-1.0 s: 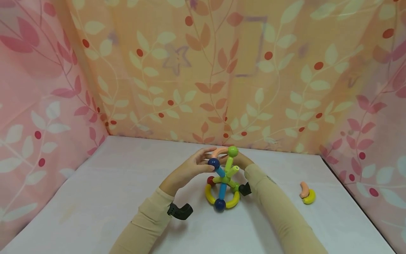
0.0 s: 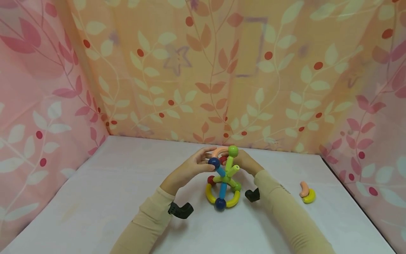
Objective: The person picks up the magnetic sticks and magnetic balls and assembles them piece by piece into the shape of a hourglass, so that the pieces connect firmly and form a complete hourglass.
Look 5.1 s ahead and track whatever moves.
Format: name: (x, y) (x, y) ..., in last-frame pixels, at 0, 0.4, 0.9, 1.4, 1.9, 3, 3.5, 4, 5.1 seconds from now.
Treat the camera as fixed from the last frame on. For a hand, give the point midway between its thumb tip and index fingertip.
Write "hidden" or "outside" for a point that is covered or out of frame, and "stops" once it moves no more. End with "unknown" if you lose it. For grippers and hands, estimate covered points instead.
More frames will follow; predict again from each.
red magnetic ball: (224, 160) (245, 159) (250, 164) (245, 166) (245, 170) stops
yellow curved magnetic stick: (311, 198) (311, 198) (311, 198) (311, 198) (311, 198) (311, 198) (310, 197) hidden (252, 153)
right hand: (222, 160) (244, 159) (244, 163) (240, 165) (252, 163) (319, 189) (313, 193) unknown

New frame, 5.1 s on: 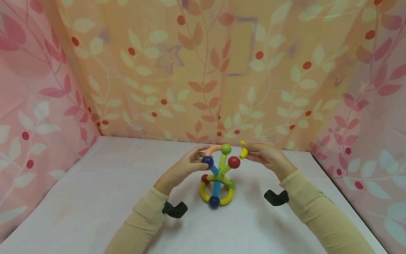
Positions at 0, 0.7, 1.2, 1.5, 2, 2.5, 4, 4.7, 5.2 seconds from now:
yellow curved magnetic stick: (244, 150) (242, 153) (240, 155) (239, 155) (239, 157) (238, 156) (225, 145) stops
left hand: (209, 156) (208, 156) (208, 156) (208, 156) (208, 156) (208, 155) (203, 149) stops
right hand: (244, 143) (238, 147) (236, 150) (236, 151) (235, 151) (237, 182) (220, 173) (264, 164) unknown

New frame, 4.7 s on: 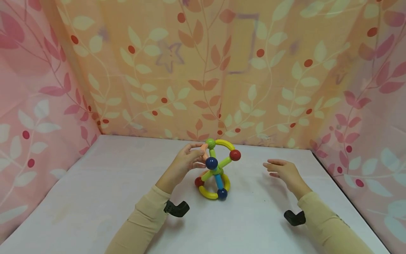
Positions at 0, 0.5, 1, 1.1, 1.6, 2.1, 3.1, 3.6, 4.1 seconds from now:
peach curved magnetic stick: (295, 183) (295, 183) (295, 183) (295, 183) (280, 181) (248, 174) (233, 169) (228, 167) (227, 165)

